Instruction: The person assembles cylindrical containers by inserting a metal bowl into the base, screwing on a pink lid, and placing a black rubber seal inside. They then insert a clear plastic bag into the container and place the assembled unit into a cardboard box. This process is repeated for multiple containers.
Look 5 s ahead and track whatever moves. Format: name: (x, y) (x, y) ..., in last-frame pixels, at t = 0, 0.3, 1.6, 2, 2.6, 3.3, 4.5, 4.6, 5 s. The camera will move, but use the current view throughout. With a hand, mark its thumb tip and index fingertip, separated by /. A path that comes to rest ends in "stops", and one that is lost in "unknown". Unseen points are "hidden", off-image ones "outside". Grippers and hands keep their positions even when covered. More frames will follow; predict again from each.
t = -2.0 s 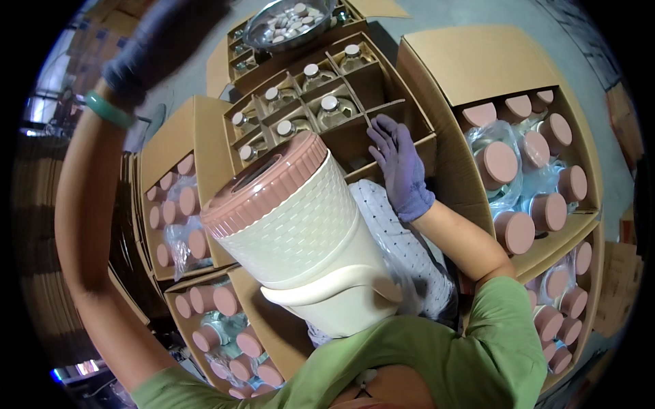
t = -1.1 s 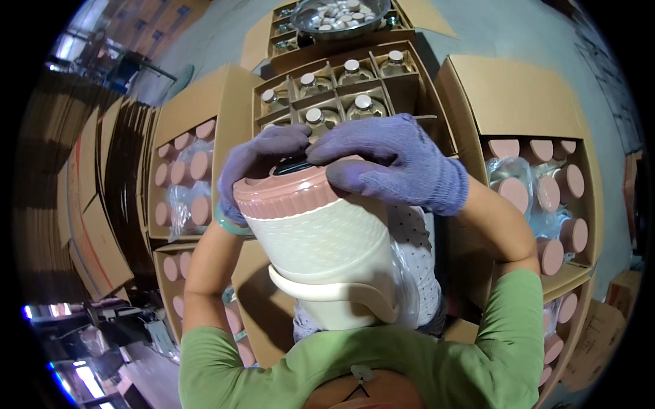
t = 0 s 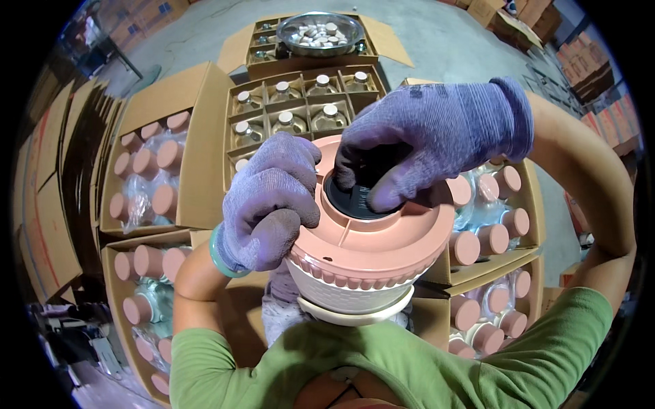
cream thermos jug: (353, 286) (366, 253) (316, 228) (336, 224) (343, 209) (342, 217) (360, 181) (338, 173) (279, 178)
pink ribbed screw base of cream jug: (368, 220) (389, 200) (301, 161) (347, 151) (342, 150) (339, 140) hidden hidden hidden
black round seal of cream jug: (363, 192) (391, 187) (294, 150) (339, 139) (342, 140) hidden hidden hidden hidden
clear plastic bag: hidden hidden (378, 248) (423, 149) (362, 119) (355, 167) (257, 133) (261, 151) (283, 231)
left hand: (296, 218)/(308, 216) (349, 186)/(346, 181) (241, 147)/(252, 163) (305, 121)/(302, 137) (308, 110)/(303, 106) (298, 300)/(295, 290) (225, 236)/(201, 194) (224, 217)/(216, 170) (286, 93)/(257, 4)
right hand: (377, 205)/(359, 175) (386, 170)/(387, 164) (388, 215)/(393, 198) (369, 42)/(371, 47) (349, 91)/(356, 92) (405, 258)/(392, 250) (426, 151)/(376, 131) (408, 124)/(362, 113) (343, 170)/(344, 152)

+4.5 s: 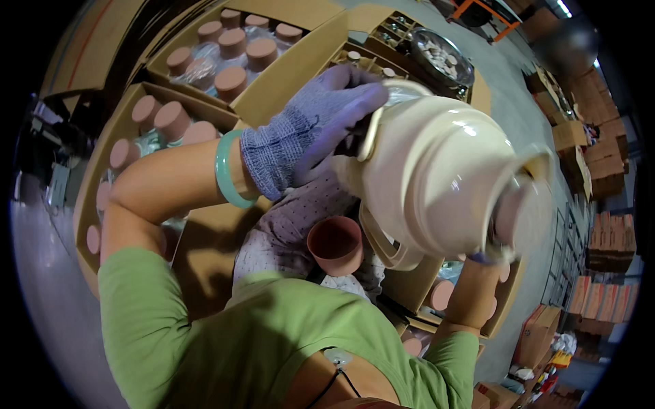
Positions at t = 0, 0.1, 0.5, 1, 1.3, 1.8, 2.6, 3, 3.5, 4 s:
cream thermos jug: (435, 179) (418, 164) (389, 134) (376, 122) (396, 123) (383, 115) (209, 126) (120, 141) (157, 180) (149, 174)
clear plastic bag: (399, 94) (394, 108) (370, 171) (427, 121) (423, 162) (423, 161) (270, 132) (156, 136) (188, 178) (187, 192)
pink cup cap: (336, 245) (336, 245) (336, 245) (336, 245) (334, 236) (332, 226) (67, 131) (94, 111) (147, 172) (140, 174)
left hand: (367, 133)/(397, 94) (366, 123)/(391, 91) (490, 99)/(492, 42) (482, 68)/(461, 15) (360, 256)/(376, 255) (326, 238)/(342, 202) unknown
right hand: (501, 185)/(483, 153) (495, 165)/(474, 138) (420, 165)/(422, 155) (541, 166)/(532, 134) (400, 187)/(410, 171) (402, 177)/(414, 154) (330, 123)/(332, 101) (154, 143)/(149, 138) (180, 182)/(182, 177) (275, 171)/(266, 161)

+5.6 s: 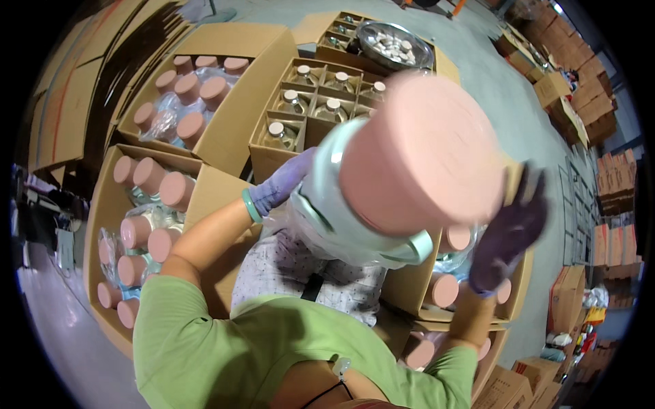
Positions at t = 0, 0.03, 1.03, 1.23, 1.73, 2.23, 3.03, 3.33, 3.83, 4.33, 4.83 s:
mint green thermos jug: (343, 199) (354, 202) (353, 200) (350, 180) (345, 175) (342, 167) (351, 188) stops
clear plastic bag: (312, 233) (318, 237) (383, 95) (357, 90) (369, 283) stops
pink ribbed screw base of mint jug: hidden hidden (386, 127) (372, 115) (366, 118) (360, 111) (332, 78) (314, 122) (311, 114) (306, 102) (316, 122)
black round seal of mint jug: hidden hidden hidden hidden hidden (365, 99) (330, 74) (311, 119) (313, 121) stops
silvery glass flask liner: (331, 111) (331, 111) (331, 111) (331, 111) (331, 111) (331, 111) (331, 111) (368, 122) (389, 51) (376, 101) (357, 121)
left hand: (318, 158)/(330, 155) (325, 162)/(334, 161) (392, 69)/(389, 73) (341, 91)/(351, 66) (342, 100)/(349, 95) (341, 75)/(346, 65) (315, 56)/(319, 55) (311, 96)/(303, 81) (355, 42)/(390, 57) (340, 80)/(354, 91) (314, 130)/(323, 115)
right hand: (460, 254)/(501, 175) (476, 269)/(526, 177) (404, 106)/(386, 98) (366, 162)/(362, 143) (406, 158)/(405, 139) (402, 107)/(394, 83) (372, 72)/(372, 71) (362, 130)/(371, 110) (390, 86)/(398, 24) (406, 105)/(404, 75) (369, 135)/(358, 113)

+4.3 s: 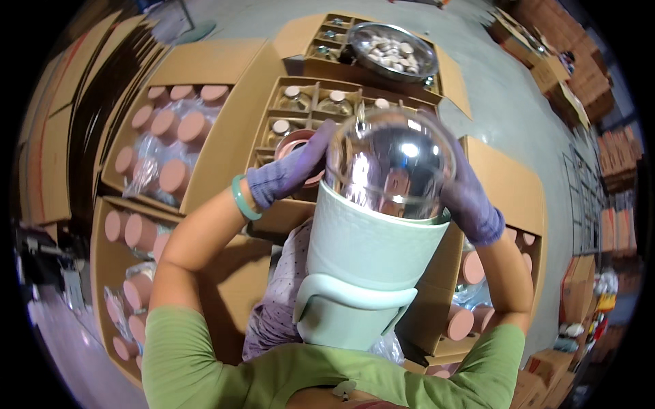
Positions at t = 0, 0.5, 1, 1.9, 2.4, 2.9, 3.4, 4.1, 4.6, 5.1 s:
mint green thermos jug: (363, 271) (363, 271) (363, 271) (363, 271) (363, 271) (356, 277) (351, 274) (356, 261) (358, 263) (341, 269)
pink ribbed screw base of mint jug: (297, 153) (311, 159) (325, 55) (416, 86) (390, 180) (395, 201) (398, 196) (404, 194) (413, 200) (382, 203)
black round seal of mint jug: (310, 159) (311, 160) (348, 44) (401, 79) (402, 115) (402, 149) (400, 180) hidden hidden hidden
silvery glass flask liner: (391, 166) (370, 199) (377, 201) (377, 201) hidden hidden hidden hidden hidden hidden
left hand: (337, 123)/(355, 129) (310, 168)/(318, 147) (305, 61)/(325, 34) (375, 118)/(402, 85) (322, 123)/(360, 120) (354, 185)/(370, 172) (347, 164)/(361, 134) (344, 163)/(363, 135) (325, 146)/(371, 153) (334, 140)/(361, 136)
right hand: (434, 177)/(422, 116) (384, 220)/(366, 181) (375, 77)/(355, 91) (463, 60)/(415, 46) (425, 205)/(392, 160) (443, 205)/(392, 179) (479, 197)/(434, 160) (431, 171)/(403, 161) (449, 181)/(422, 171) (436, 201)/(414, 168)

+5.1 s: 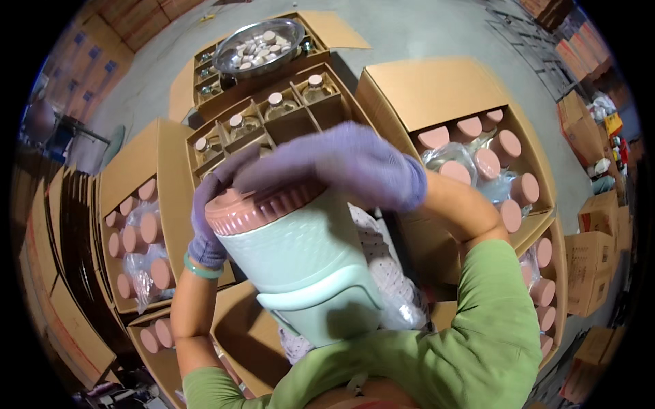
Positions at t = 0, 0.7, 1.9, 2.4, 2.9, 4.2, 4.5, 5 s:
mint green thermos jug: (307, 266) (325, 275) (303, 296) (322, 260) (336, 259) (298, 317) (337, 330) (360, 332)
clear plastic bag: (401, 309) (401, 309) (390, 317) (387, 134) (322, 142) (377, 229) (371, 305) (371, 269)
pink ribbed screw base of mint jug: (264, 202) (295, 219) (252, 278) (293, 193) (318, 186) hidden hidden hidden
black round seal of mint jug: hidden (280, 199) hidden (289, 184) (315, 175) hidden hidden hidden
left hand: (212, 175)/(237, 153) (255, 199)/(291, 142) (189, 252)/(223, 192) (250, 177)/(286, 158) (263, 164)/(260, 155) (220, 335)/(217, 295) (170, 382)/(142, 319) (373, 316)/(453, 219)
right hand: (302, 169)/(262, 157) (304, 207)/(268, 200) (402, 338)/(404, 309) (347, 94)/(353, 92) (342, 123)/(338, 117) (312, 369)/(299, 330) (363, 276)/(342, 247) (397, 279)/(401, 259)

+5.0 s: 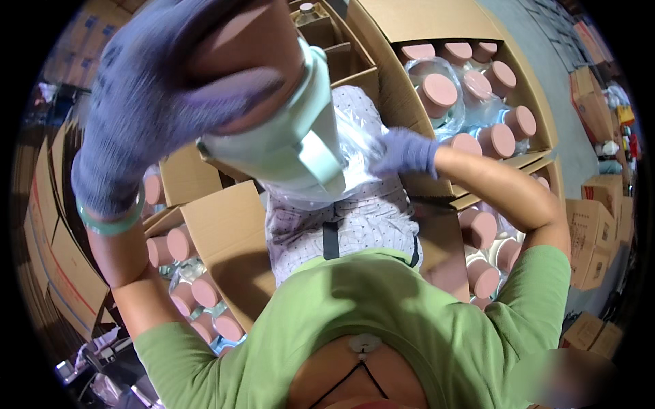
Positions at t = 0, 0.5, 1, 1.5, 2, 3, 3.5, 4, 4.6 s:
mint green thermos jug: (287, 133) (296, 119) (359, 158) (418, 163) (526, 235) (529, 207) (512, 82) (518, 87) hidden
clear plastic bag: (343, 158) (328, 121) (386, 161) (409, 171) (522, 227) (528, 198) (507, 85) hidden hidden
beige thermos jug with pink cap: (497, 81) (497, 81) (497, 81) (497, 81) (497, 81) (534, 29) outside (244, 39) (305, 143)
left hand: (282, 83)/outside (320, 15)/outside (363, 117)/(386, 19) outside (481, 131)/(481, 122) (519, 62)/(524, 47) outside (267, 116)/(272, 106) (242, 156)/(252, 149)
right hand: (370, 169)/(376, 153) (395, 14)/(374, 40) (325, 246)/(313, 212) (484, 191)/(481, 173) (543, 255)/(541, 253) (563, 246)/(558, 242) (524, 94)/(526, 99) (489, 43)/(500, 29) (364, 177)/(284, 43)

